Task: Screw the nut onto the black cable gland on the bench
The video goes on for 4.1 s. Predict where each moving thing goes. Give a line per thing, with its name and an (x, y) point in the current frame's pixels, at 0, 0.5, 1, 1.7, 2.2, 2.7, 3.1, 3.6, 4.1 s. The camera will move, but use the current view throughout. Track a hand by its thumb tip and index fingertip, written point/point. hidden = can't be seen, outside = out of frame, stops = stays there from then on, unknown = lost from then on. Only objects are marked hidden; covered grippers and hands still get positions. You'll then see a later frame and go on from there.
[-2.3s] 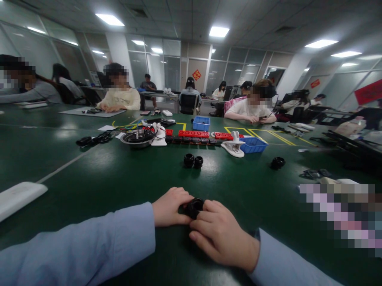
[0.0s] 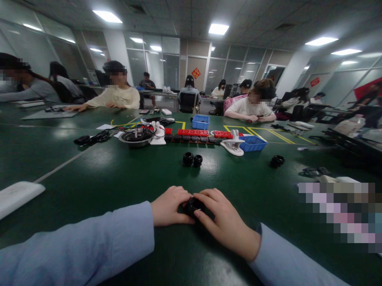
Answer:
right hand: (197, 211)/(192, 199) (197, 211)/(192, 199) (197, 211)/(192, 199) (197, 211)/(192, 198) (197, 211)/(192, 199) (193, 214)/(186, 202) (190, 231)/(188, 231) (203, 196)/(200, 188) (197, 208)/(193, 198)

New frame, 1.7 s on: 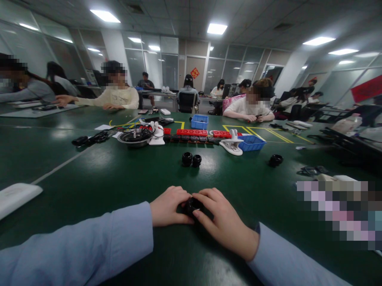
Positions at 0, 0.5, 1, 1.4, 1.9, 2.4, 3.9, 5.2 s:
right hand: (196, 211)/(190, 198) (196, 211)/(191, 199) (192, 214)/(184, 202) (189, 231)/(187, 231) (202, 196)/(199, 188) (196, 208)/(192, 198) stops

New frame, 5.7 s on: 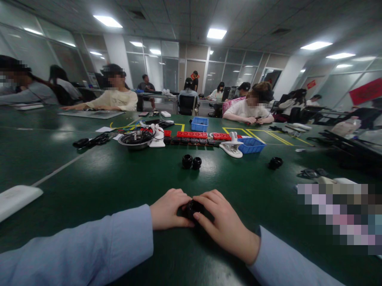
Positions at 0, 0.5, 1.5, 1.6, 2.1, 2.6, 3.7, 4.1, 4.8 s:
right hand: (196, 213)/(192, 203) (196, 213)/(191, 203) (190, 235)/(186, 238) (193, 225)/(196, 237) (204, 197)/(202, 191) (197, 210)/(193, 204) (196, 212)/(192, 203) stops

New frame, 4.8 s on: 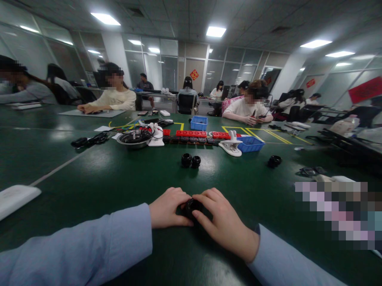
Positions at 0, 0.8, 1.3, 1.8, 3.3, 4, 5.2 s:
black cable gland with nut: (191, 208) (191, 208) (191, 208) (188, 212) (193, 208) (195, 203) (195, 198)
left hand: (193, 226)/(188, 210) (193, 226)/(188, 210) (193, 225)/(188, 210) (189, 222)/(185, 210) (193, 226)/(189, 210) (193, 221)/(185, 211) (196, 215)/(186, 206)
right hand: (194, 212)/(191, 202) (196, 213)/(191, 201) (195, 212)/(190, 201) (188, 224)/(180, 206) (201, 196)/(196, 200) (207, 186)/(202, 193) (198, 190)/(193, 180)

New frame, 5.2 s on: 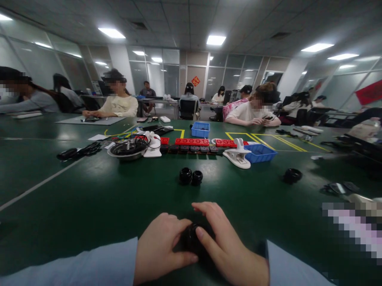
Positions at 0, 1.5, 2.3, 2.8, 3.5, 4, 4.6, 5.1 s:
black cable gland with nut: (195, 237) (195, 237) (197, 238) (194, 238) (193, 234) (196, 243) (198, 244) (195, 243)
left hand: (196, 261)/(184, 244) (195, 256)/(183, 245) (197, 257)/(184, 243) (196, 258)/(184, 243) (188, 249)/(190, 243) (196, 269)/(190, 245) (196, 271)/(192, 243) (196, 268)/(185, 246)
right hand: (199, 229)/(192, 210) (194, 244)/(189, 225) (200, 247)/(195, 224) (201, 244)/(192, 226) (186, 277)/(175, 256) (209, 222)/(206, 221) (213, 206)/(207, 201) (202, 249)/(192, 229)

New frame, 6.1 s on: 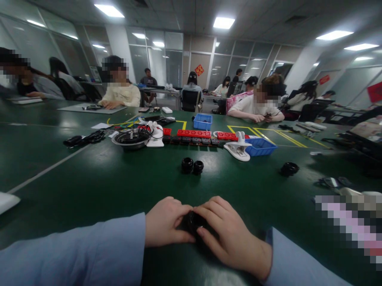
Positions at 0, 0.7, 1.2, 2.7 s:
right hand: (200, 228)/(191, 214) (199, 233)/(192, 214) (199, 232)/(192, 214) (191, 261)/(179, 233)

